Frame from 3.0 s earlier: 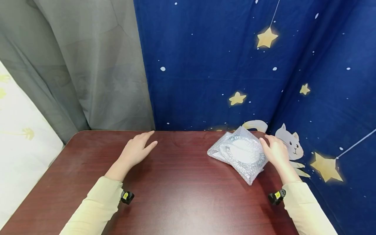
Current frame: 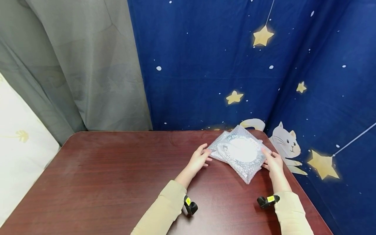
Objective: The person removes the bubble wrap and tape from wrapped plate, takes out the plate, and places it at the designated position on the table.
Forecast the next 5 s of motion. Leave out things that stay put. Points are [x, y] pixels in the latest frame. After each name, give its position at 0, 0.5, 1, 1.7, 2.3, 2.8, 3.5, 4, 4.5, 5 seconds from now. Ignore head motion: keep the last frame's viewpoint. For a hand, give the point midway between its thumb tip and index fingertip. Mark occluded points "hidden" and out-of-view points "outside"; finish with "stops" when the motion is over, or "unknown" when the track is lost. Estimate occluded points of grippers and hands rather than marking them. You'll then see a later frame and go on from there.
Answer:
left hand: [206, 147] [209, 148] [213, 148] [215, 148] [217, 148] [218, 148] [218, 148] [217, 147] [215, 143] [212, 142]
right hand: [267, 151] [264, 152] [264, 153] [264, 152] [262, 152] [261, 152] [261, 151] [261, 150] [259, 149] [256, 148]

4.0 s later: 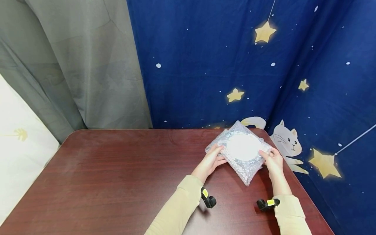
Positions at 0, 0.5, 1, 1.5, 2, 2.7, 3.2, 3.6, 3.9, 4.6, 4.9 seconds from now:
white plate with green lettered rim: [242, 147] [241, 145] [238, 145] [233, 147] [226, 147] [215, 147] [206, 148] [199, 149] [195, 151] [187, 155] [186, 157]
clear bubble wrap sheet: [243, 151] [241, 149] [239, 150] [234, 151] [227, 152] [215, 152] [206, 153] [199, 155] [195, 157] [187, 160] [185, 162]
left hand: [218, 145] [215, 142] [212, 141] [207, 143] [200, 144] [187, 146] [177, 148] [171, 149] [168, 151] [160, 155] [157, 157]
right hand: [262, 149] [260, 147] [257, 147] [252, 148] [247, 148] [234, 149] [224, 150] [218, 151] [213, 152] [205, 158] [202, 158]

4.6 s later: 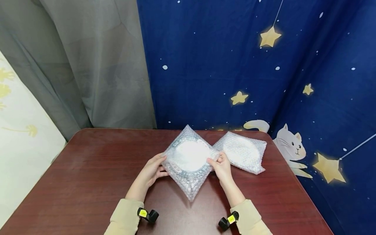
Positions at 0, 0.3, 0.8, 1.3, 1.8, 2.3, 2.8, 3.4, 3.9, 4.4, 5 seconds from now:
right hand: [208, 159] [205, 159] [203, 160] [202, 161] [204, 159] [200, 163] [194, 168] [190, 173] stops

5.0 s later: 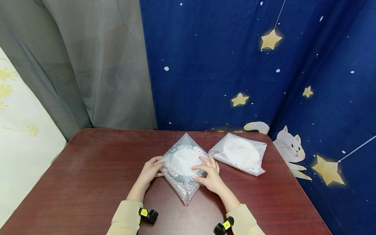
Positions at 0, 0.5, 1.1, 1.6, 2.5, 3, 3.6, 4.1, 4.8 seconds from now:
left hand: [160, 160] [161, 160] [160, 158] [159, 158] [150, 156] [138, 149] [140, 147] [140, 150] [137, 153]
right hand: [190, 175] [190, 173] [194, 169] [199, 164] [213, 156] [219, 154] [224, 153] [227, 155] [226, 160]

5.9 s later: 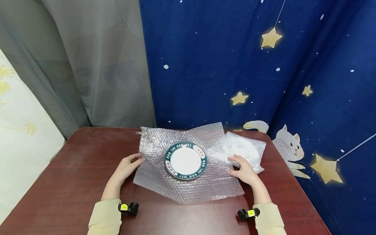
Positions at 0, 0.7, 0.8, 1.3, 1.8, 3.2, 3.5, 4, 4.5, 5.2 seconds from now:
left hand: [139, 156] [139, 168] [139, 169] [141, 170] [142, 173] [157, 162] [161, 161] stops
right hand: [225, 165] [224, 170] [223, 170] [221, 171] [219, 173] [212, 178] stops

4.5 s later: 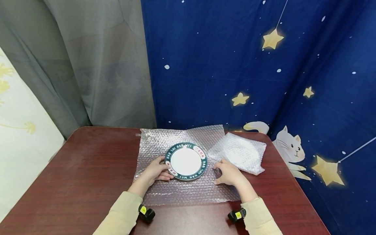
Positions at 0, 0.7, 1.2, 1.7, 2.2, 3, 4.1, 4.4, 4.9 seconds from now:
white plate with green lettered rim: [186, 161] [185, 161] [182, 160] [182, 159] [176, 156] [168, 151] [147, 146] [142, 145] [134, 145]
left hand: [163, 162] [163, 162] [161, 163] [160, 162] [154, 159] [144, 155] [124, 152] [119, 152] [111, 153]

